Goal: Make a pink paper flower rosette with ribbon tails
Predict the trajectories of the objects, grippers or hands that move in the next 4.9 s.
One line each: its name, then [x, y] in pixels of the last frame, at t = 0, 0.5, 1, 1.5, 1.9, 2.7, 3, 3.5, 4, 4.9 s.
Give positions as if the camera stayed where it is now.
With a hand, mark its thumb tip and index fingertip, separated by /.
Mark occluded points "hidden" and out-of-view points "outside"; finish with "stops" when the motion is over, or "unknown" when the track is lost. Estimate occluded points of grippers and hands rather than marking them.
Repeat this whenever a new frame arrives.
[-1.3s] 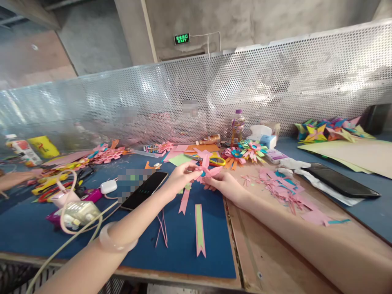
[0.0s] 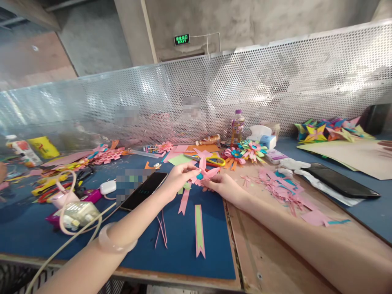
left hand: [200, 170]/[201, 172] [199, 169]/[200, 170] [203, 178]/[204, 177] [196, 172]/[200, 172] stops
right hand: [202, 181]/[203, 189] [207, 172]/[205, 181] [209, 172]/[207, 176] [210, 175]/[207, 174] [211, 177]/[205, 176] [210, 179]/[203, 177] [208, 180]/[203, 171] [206, 182]/[202, 174] stops

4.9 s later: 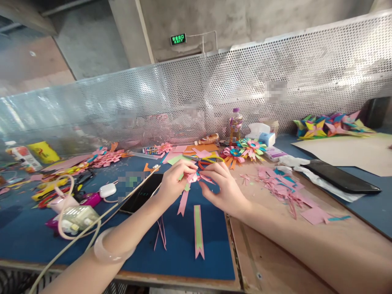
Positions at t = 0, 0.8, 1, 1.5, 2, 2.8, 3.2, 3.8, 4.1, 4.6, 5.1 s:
left hand: [192, 174]/[196, 175] [191, 174]/[196, 176] [192, 174]/[196, 176] [196, 172]/[196, 173] [202, 175]/[201, 175] stops
right hand: [203, 184]/[197, 176] [203, 183]/[198, 176] [202, 183]/[198, 176] [203, 180]/[200, 175] [205, 174]/[204, 181] [214, 169]/[212, 172] [214, 169]/[210, 173] [213, 171]/[211, 173] [214, 170]/[211, 174] [214, 171]/[212, 173] [215, 168]/[212, 171]

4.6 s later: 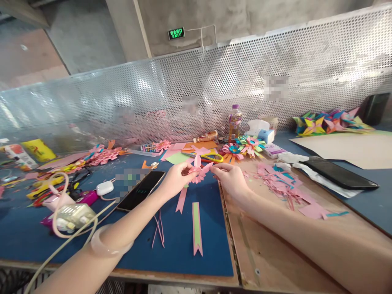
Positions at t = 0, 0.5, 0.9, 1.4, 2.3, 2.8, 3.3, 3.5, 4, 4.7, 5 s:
right hand: [212, 168]/[210, 171] [213, 165]/[211, 168] [214, 166]/[211, 168] [214, 166]/[211, 169] [217, 164]/[211, 164] [216, 164]/[210, 164] [216, 163]/[210, 165] [216, 163]/[210, 164] [215, 162]/[211, 165] [217, 160]/[212, 162] [212, 162]/[208, 167]

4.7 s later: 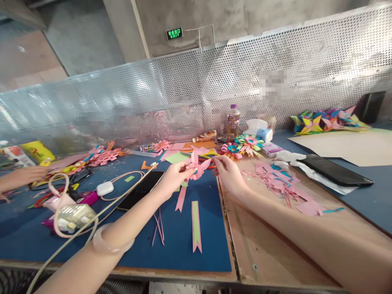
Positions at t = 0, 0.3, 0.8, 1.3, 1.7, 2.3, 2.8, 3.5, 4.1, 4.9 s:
pink paper flower with blue center: [196, 168] [196, 168] [199, 166] [198, 166] [198, 173] [197, 180] stops
left hand: [197, 169]/[199, 168] [197, 168]/[198, 167] [197, 166]/[200, 164] [192, 163]/[195, 163] [194, 170]/[197, 172] [184, 171]/[177, 168] [187, 177]/[181, 172] [153, 173]/[158, 156] [162, 160]/[160, 161] [167, 162]/[164, 167]
right hand: [216, 159]/[211, 161] [211, 161]/[207, 167] [205, 167]/[206, 175] [205, 167]/[205, 175] [218, 160]/[212, 173] [216, 163]/[211, 177] [212, 165]/[209, 180] [204, 171]/[203, 188] [154, 230]/[161, 217] [151, 211]/[156, 207]

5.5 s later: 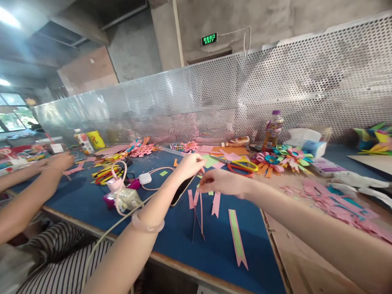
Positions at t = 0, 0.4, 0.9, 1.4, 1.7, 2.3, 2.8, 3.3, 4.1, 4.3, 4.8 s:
thin pink paper strip: [200, 212] [223, 173] [227, 167] [226, 189] [229, 189] [230, 196] [230, 194] [226, 177] [222, 171] stops
left hand: [207, 161]/[206, 168] [224, 175]/[227, 179] [222, 171]/[223, 171] [227, 192]/[226, 193] [226, 194]/[226, 195] [223, 202]/[228, 198] [223, 197]/[228, 192] [221, 183]/[223, 180] [222, 168]/[219, 168] stops
right hand: [199, 191]/[202, 193] [228, 161]/[231, 162] [239, 171]/[239, 169] [238, 164]/[234, 166] [235, 188]/[232, 188] [240, 197]/[238, 197] [240, 199]/[236, 199] [231, 182]/[229, 182] [225, 170]/[225, 170] stops

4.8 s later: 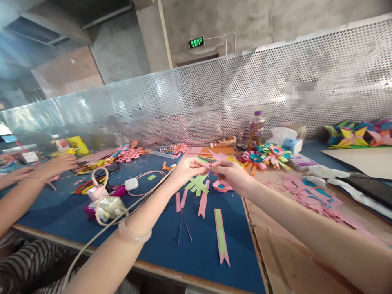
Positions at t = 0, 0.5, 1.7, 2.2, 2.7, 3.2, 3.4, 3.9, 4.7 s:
right hand: [211, 169]/[211, 169] [212, 168]/[212, 169] [208, 170]/[209, 176] [209, 171]/[208, 176] [210, 171]/[210, 175] [209, 171]/[208, 176] [209, 170]/[208, 175] [212, 166]/[211, 171] [211, 169]/[212, 173]

